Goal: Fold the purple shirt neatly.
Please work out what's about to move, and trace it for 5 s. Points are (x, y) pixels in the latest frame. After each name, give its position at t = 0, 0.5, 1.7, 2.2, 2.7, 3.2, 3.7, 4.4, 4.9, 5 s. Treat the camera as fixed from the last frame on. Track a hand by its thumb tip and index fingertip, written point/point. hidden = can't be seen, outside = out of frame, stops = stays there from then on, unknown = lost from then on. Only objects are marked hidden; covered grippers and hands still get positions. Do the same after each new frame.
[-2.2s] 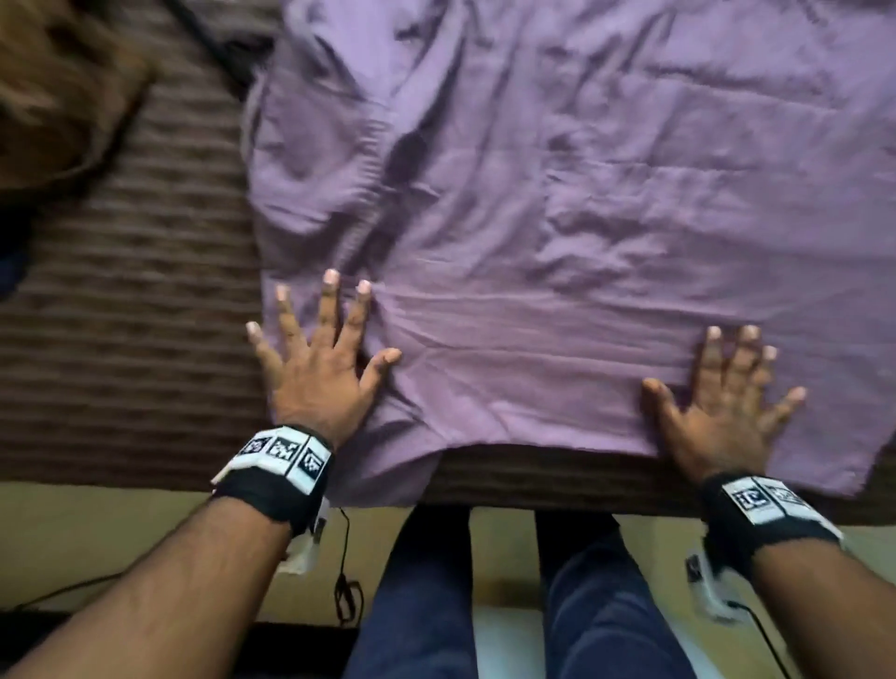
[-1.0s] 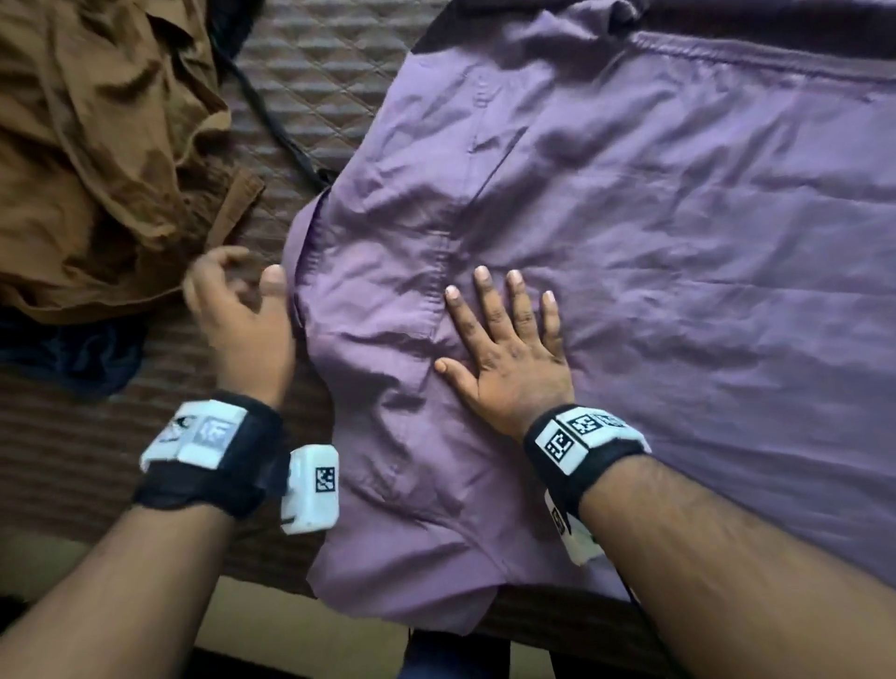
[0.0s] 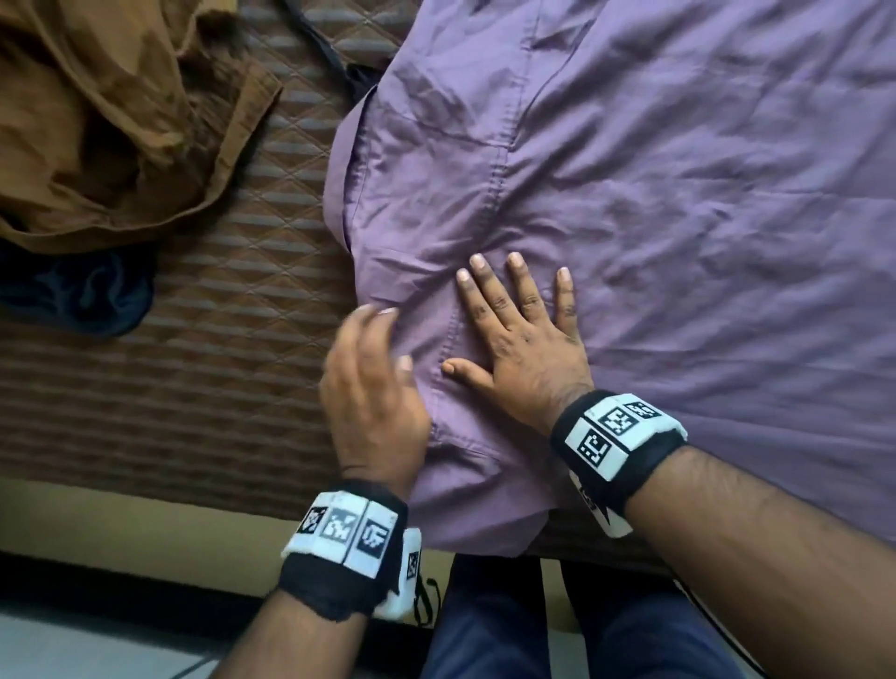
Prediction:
left hand: (404, 357)/(393, 312) (537, 396)/(526, 327) (773, 528)/(825, 488) (614, 413)/(582, 343) (592, 372)/(591, 308) (758, 268)/(743, 202) (802, 242)/(766, 175) outside/(859, 63) outside outside
right hand: (448, 360)/(469, 275) (538, 401)/(559, 327) (879, 583)/outside (730, 510)/(730, 428) (616, 415)/(629, 339) (776, 307)/(816, 236) outside outside outside outside

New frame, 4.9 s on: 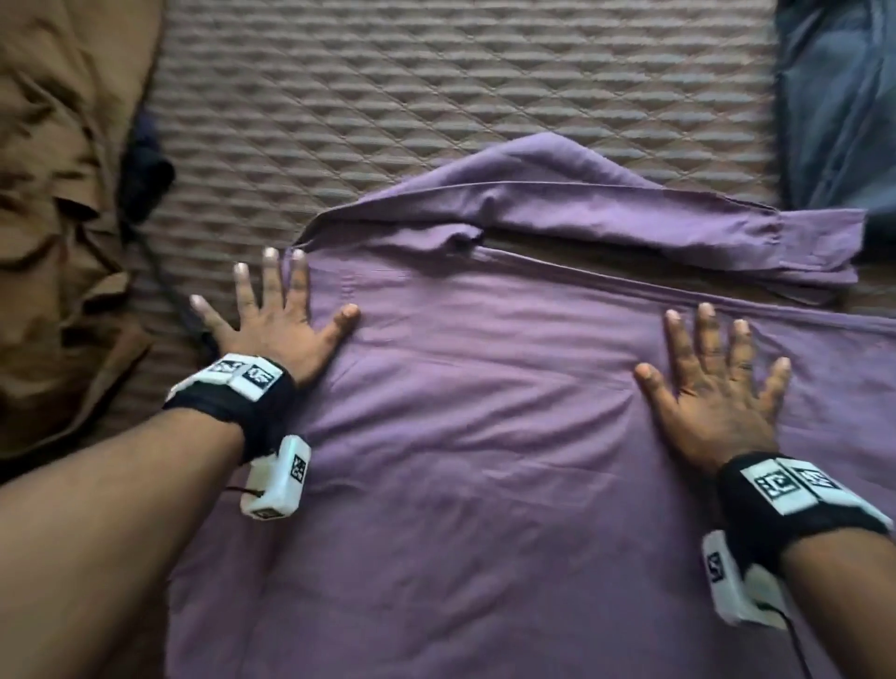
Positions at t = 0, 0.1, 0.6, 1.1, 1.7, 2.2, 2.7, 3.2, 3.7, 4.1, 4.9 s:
purple long-sleeved shirt: (546, 448) (546, 448) (546, 448) (546, 448) (546, 448) (546, 448) (523, 433) (536, 399) (547, 392) (535, 414) (462, 480)
left hand: (357, 303)/(299, 253) (370, 322)/(321, 264) (315, 419)/(314, 353) (384, 462)/(366, 410) (435, 503)/(406, 439) outside/(487, 670) outside (355, 671)/(381, 622) (398, 545)/(412, 512) (335, 564)/(356, 547) (209, 554)/(232, 552)
right hand: (646, 361)/(673, 316) (621, 362)/(660, 315) (417, 416)/(457, 353) (513, 498)/(564, 433) outside outside outside outside (867, 658)/(892, 675) outside outside

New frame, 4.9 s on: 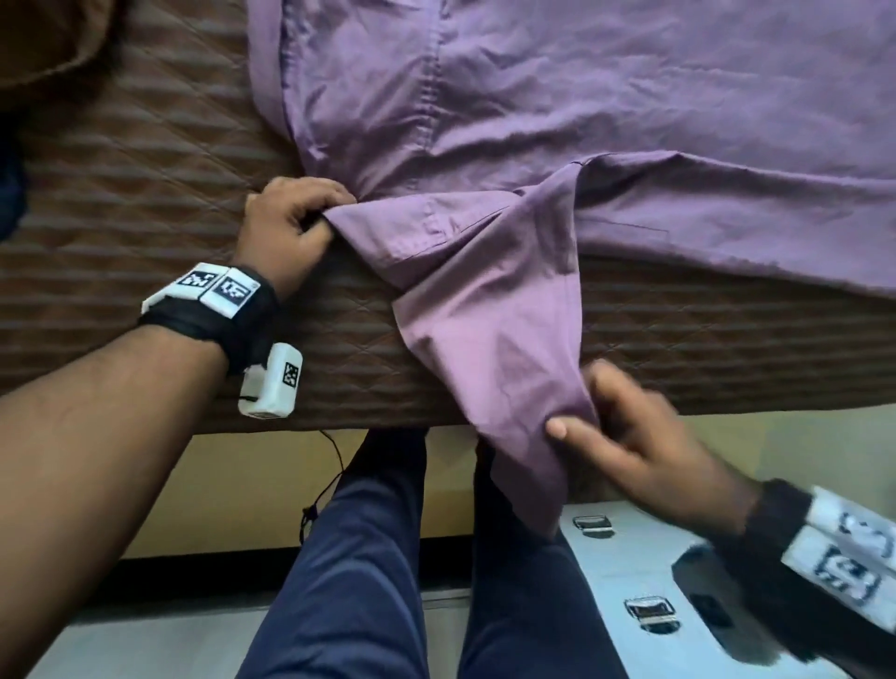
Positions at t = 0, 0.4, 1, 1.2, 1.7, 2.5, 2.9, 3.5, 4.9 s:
purple long-sleeved shirt: (588, 112) (619, 43) (613, 58) (617, 65) (559, 54) (570, 89) (557, 101) stops
left hand: (330, 220)/(356, 214) (359, 184)/(340, 217) (328, 215)/(329, 220) (309, 180)/(292, 156) (640, 170)/(641, 147) (716, 234)/(716, 202) (703, 256)/(716, 186) (759, 239)/(761, 189) (524, 231)/(544, 169)
right hand: (550, 426)/(573, 427) outside (513, 274)/(524, 201) (527, 253)/(542, 185) (856, 219)/(837, 178) (873, 221)/(867, 185) (745, 244)/(776, 188) (776, 234)/(796, 183) (532, 217)/(561, 152)

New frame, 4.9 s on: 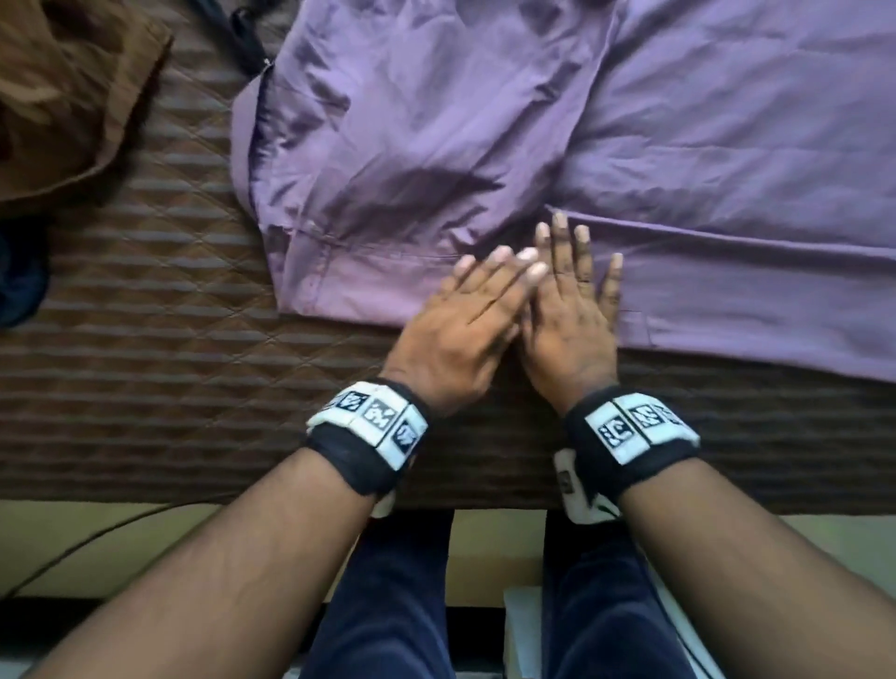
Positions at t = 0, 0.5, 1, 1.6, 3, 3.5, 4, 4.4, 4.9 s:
purple long-sleeved shirt: (588, 147) (588, 147) (588, 147) (588, 147) (610, 151) (608, 131) (590, 113) (608, 108) (614, 123)
left hand: (505, 314)/(523, 254) (620, 288)/(610, 221) (638, 284)/(612, 218) (538, 319)/(519, 247) (369, 195)/(336, 192) (343, 218)/(329, 205) (391, 296)/(391, 288) (361, 307)/(371, 286) (377, 317)/(375, 292)
right hand: (522, 294)/(553, 229) (757, 303)/(802, 244) outside (646, 307)/(683, 238) outside unknown

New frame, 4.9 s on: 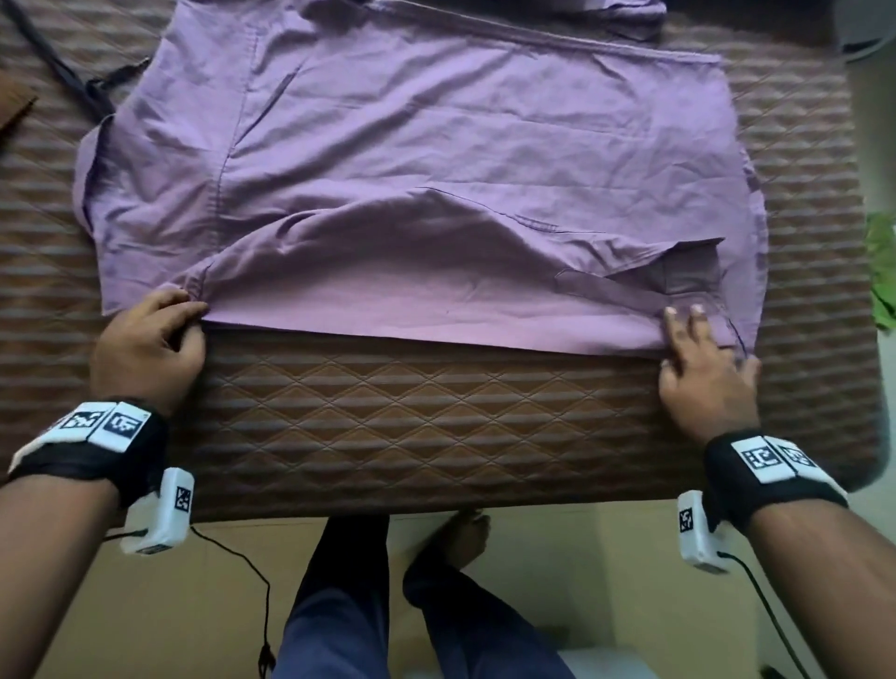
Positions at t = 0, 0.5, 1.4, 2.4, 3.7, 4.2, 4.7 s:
purple long-sleeved shirt: (434, 182) (438, 195) (442, 220) (434, 205) (435, 220) stops
left hand: (193, 317)/(198, 298) (370, 295)/(377, 268) (357, 313)/(394, 280) (423, 253)/(407, 202) (492, 267)/(488, 228) (511, 311)/(493, 246) (400, 280)/(362, 222)
right hand: (661, 366)/(672, 317) (431, 190)/(436, 198) (351, 161)/(365, 182) (636, 259)/(660, 258) (613, 239)/(624, 212) (608, 302)/(645, 252) (588, 288)/(623, 242)

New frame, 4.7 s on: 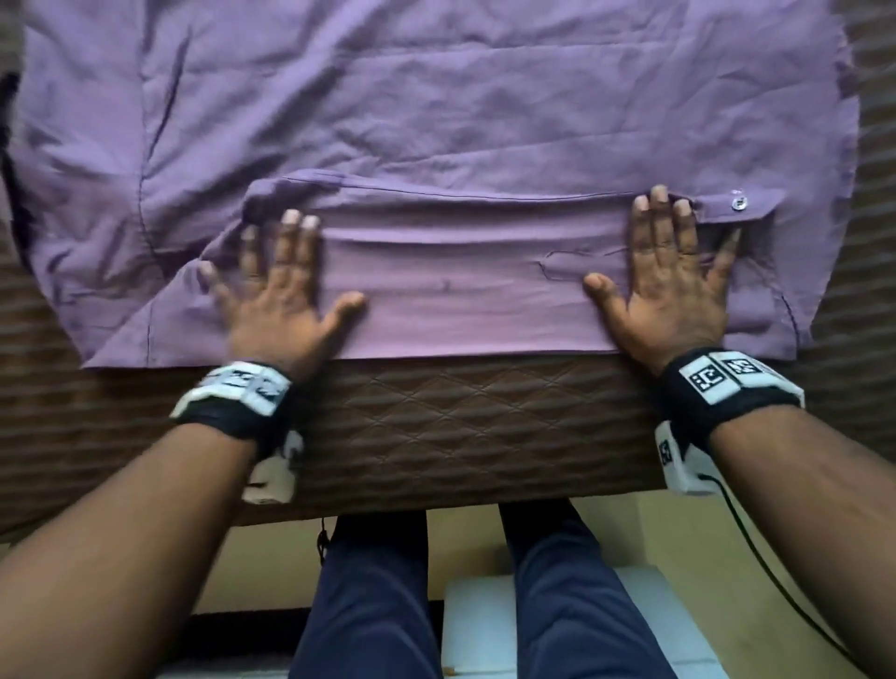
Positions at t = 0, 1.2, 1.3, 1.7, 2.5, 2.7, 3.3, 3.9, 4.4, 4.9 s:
purple long-sleeved shirt: (427, 154) (427, 154) (427, 154) (427, 154) (418, 161) (424, 164) (402, 127) (404, 168) (390, 186) (390, 186)
left hand: (364, 293)/(314, 223) (301, 313)/(288, 251) (310, 316)/(288, 250) (311, 309)/(281, 245) (319, 352)/(311, 333) (282, 357)/(283, 342) (126, 289)/(129, 272) (147, 348)/(154, 346) (147, 362)/(158, 360) (156, 353)/(163, 344)
right hand: (590, 273)/(641, 201) (297, 323)/(301, 257) (327, 321)/(345, 245) (644, 307)/(702, 222) (648, 341)/(645, 328) (688, 307)/(673, 294) (796, 100)/(757, 57) (675, 317)/(685, 240) (667, 347)/(682, 275) (666, 342)/(687, 270)

